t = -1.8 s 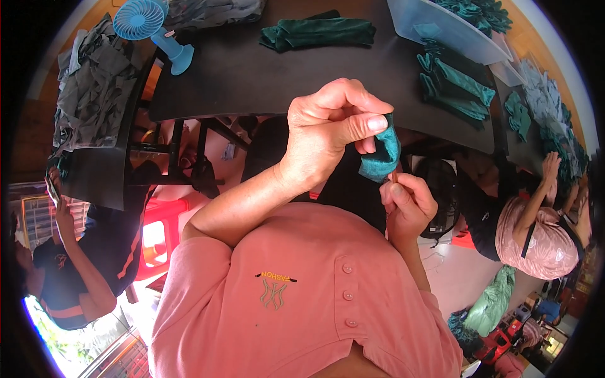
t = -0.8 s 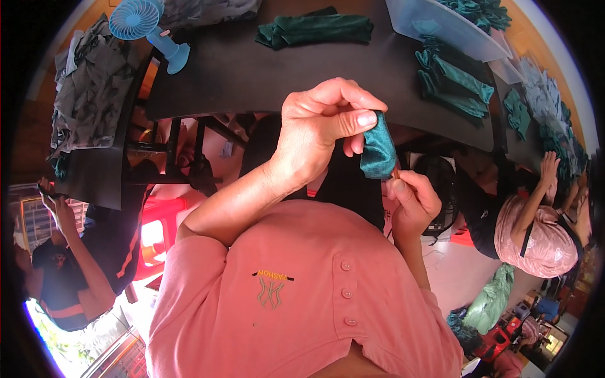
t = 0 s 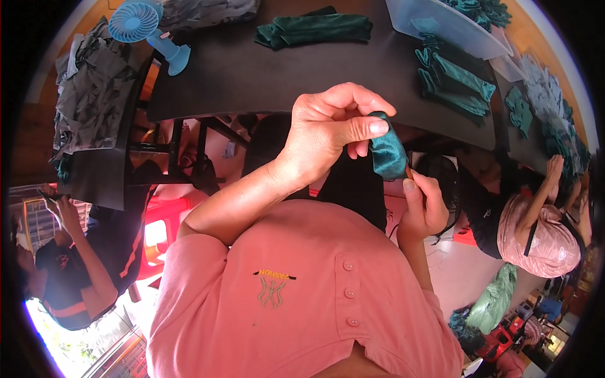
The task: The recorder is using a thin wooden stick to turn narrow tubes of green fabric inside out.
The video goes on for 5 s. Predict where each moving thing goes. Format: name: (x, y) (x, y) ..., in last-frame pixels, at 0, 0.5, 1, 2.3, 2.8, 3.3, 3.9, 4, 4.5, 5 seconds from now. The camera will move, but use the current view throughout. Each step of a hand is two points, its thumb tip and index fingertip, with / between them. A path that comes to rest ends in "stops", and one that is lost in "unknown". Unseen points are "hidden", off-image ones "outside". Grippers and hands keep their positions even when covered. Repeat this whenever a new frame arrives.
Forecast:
thin wooden stick: (409, 174) hidden hidden hidden hidden (394, 174) hidden hidden hidden hidden
green velvet fabric tube: (388, 149) (381, 168) (370, 166) (370, 166) (374, 163) (384, 154) (377, 163) (376, 164) (372, 170) (379, 164)
left hand: (381, 127)/(385, 110) (387, 146)/(394, 119) (371, 142)/(378, 114) (368, 140)/(377, 141) (366, 136)/(377, 135) (374, 130)/(389, 125) (369, 140)/(379, 133) (367, 139)/(373, 128) (372, 150)/(374, 135) (371, 143)/(378, 136)
right hand: (407, 180)/(413, 174) (392, 193)/(393, 193) (389, 195)/(389, 192) (385, 185)/(377, 186) (386, 181)/(378, 185) (392, 179)/(393, 174) (389, 181)/(390, 176) (389, 181)/(390, 177) (384, 184)/(384, 181) (393, 182)/(397, 177)

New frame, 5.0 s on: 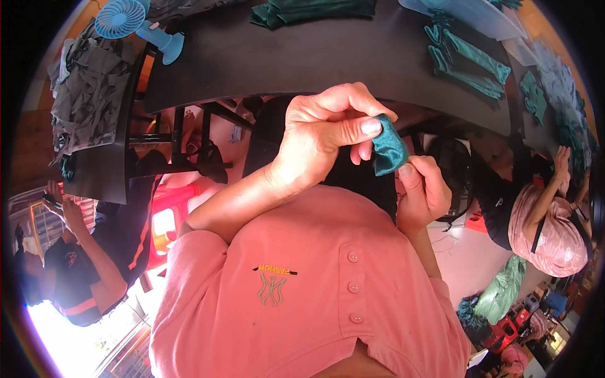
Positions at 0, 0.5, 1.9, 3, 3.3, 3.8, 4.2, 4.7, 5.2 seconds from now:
thin wooden stick: hidden (404, 159) hidden hidden hidden (411, 137) (419, 135) hidden hidden
green velvet fabric tube: (389, 147) (383, 144) (392, 115) (407, 106) (403, 109) (395, 113) (400, 113) (394, 120) (388, 127)
left hand: (379, 125)/(387, 117) (375, 121)/(379, 120) (387, 192)/(401, 188) (428, 97)/(422, 94) (427, 100)/(419, 96) (387, 75)/(393, 71) (384, 87)/(397, 61) (382, 85)/(400, 82) (380, 93)/(395, 87)
right hand: (403, 166)/(408, 161) (398, 167)/(402, 164) (405, 126)/(402, 125) (404, 141)/(402, 134) (398, 141)/(396, 134) (409, 144)/(407, 139) (418, 140)/(421, 136) (405, 145)/(403, 141) (402, 149)/(402, 145)

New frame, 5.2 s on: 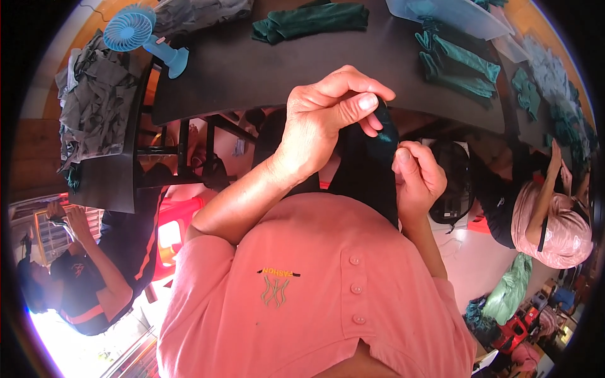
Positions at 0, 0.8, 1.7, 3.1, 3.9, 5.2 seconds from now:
green velvet fabric tube: (383, 132) (380, 144) (384, 147) (387, 148) (380, 153) (380, 161)
left hand: (373, 100)/(387, 94) (372, 116)/(385, 107) (370, 123)/(382, 119) (366, 130)/(380, 129) (363, 125)/(372, 121) (364, 141)/(376, 137)
right hand: (399, 153)/(398, 149) (395, 160)/(393, 162) (397, 162)/(394, 165) (407, 162)/(409, 160) (397, 165)/(399, 164) (399, 174)/(400, 174)

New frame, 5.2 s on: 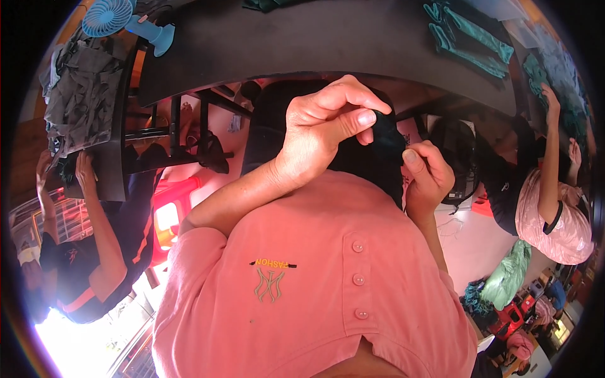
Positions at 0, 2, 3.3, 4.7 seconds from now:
green velvet fabric tube: (387, 137) (382, 135) (374, 137) (386, 113)
left hand: (370, 114)/(383, 110) (369, 113)/(379, 106) (368, 100)/(377, 111) (377, 77)/(386, 81)
right hand: (406, 151)/(408, 152) (400, 152)/(402, 151) (394, 151)/(382, 155) (406, 136)/(394, 142)

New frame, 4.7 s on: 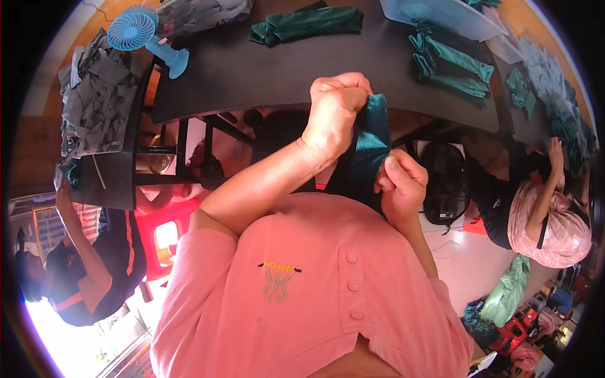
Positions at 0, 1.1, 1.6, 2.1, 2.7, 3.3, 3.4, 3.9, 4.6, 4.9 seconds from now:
thin wooden stick: hidden (430, 62) (469, 56) (483, 96) (385, 74) (401, 55) (405, 53) (426, 74) (473, 99) (485, 136)
green velvet fabric tube: (372, 137) (347, 122) (377, 124) (389, 106) (326, 113) (339, 108) (340, 118) (344, 119) (401, 122) (418, 139)
left hand: (363, 106)/(370, 109) (360, 78)/(372, 71) (385, 90)/(425, 113) (355, 105)/(359, 104) (352, 112)/(348, 112) (355, 109)/(353, 101) (353, 104)/(351, 94) (340, 86)/(341, 84) (384, 112)/(392, 137) (394, 140)/(383, 142)
right hand: (390, 157)/(379, 164) (406, 100)/(407, 80) (448, 71)/(446, 62) (467, 89)/(475, 83) (368, 118)/(360, 88) (361, 92)/(365, 76) (364, 93)/(368, 81) (374, 95)/(382, 84) (448, 86)/(456, 83) (460, 128)/(467, 123)

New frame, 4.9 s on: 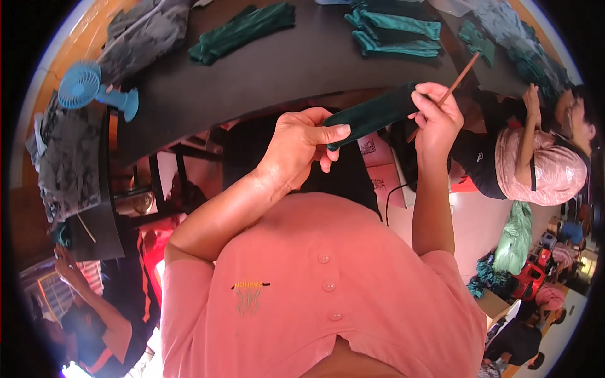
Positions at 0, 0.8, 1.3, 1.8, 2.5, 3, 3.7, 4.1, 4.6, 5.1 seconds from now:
thin wooden stick: (447, 94) (417, 19) (361, 78) (343, 127) (290, 137) (284, 133) (309, 134) (319, 101) hidden hidden
green velvet fabric tube: (372, 115) (396, 25) (388, 15) hidden hidden hidden hidden hidden hidden hidden
green velvet fabric tube: hidden hidden (264, 21) (224, 75) (231, 86) (231, 92) (274, 83) (297, 71) (335, 77) (319, 79)
left hand: (348, 123)/(339, 128) (372, 30)/(365, 21) (269, 12)/(263, 8) (220, 83)/(216, 82) (229, 86)/(227, 80) (225, 87)/(228, 86) (267, 113)/(260, 100) (300, 82)/(296, 57) (347, 87)/(334, 78) (309, 82)/(303, 72)
right hand: (419, 92)/(424, 85) (420, 30)/(424, 27) (359, 98)/(352, 108) (347, 123)/(332, 141) (295, 141)/(289, 148) (279, 130)/(274, 139) (297, 119)/(287, 122) (325, 112)/(311, 116) (336, 124)/(330, 127) (332, 125)/(325, 129)

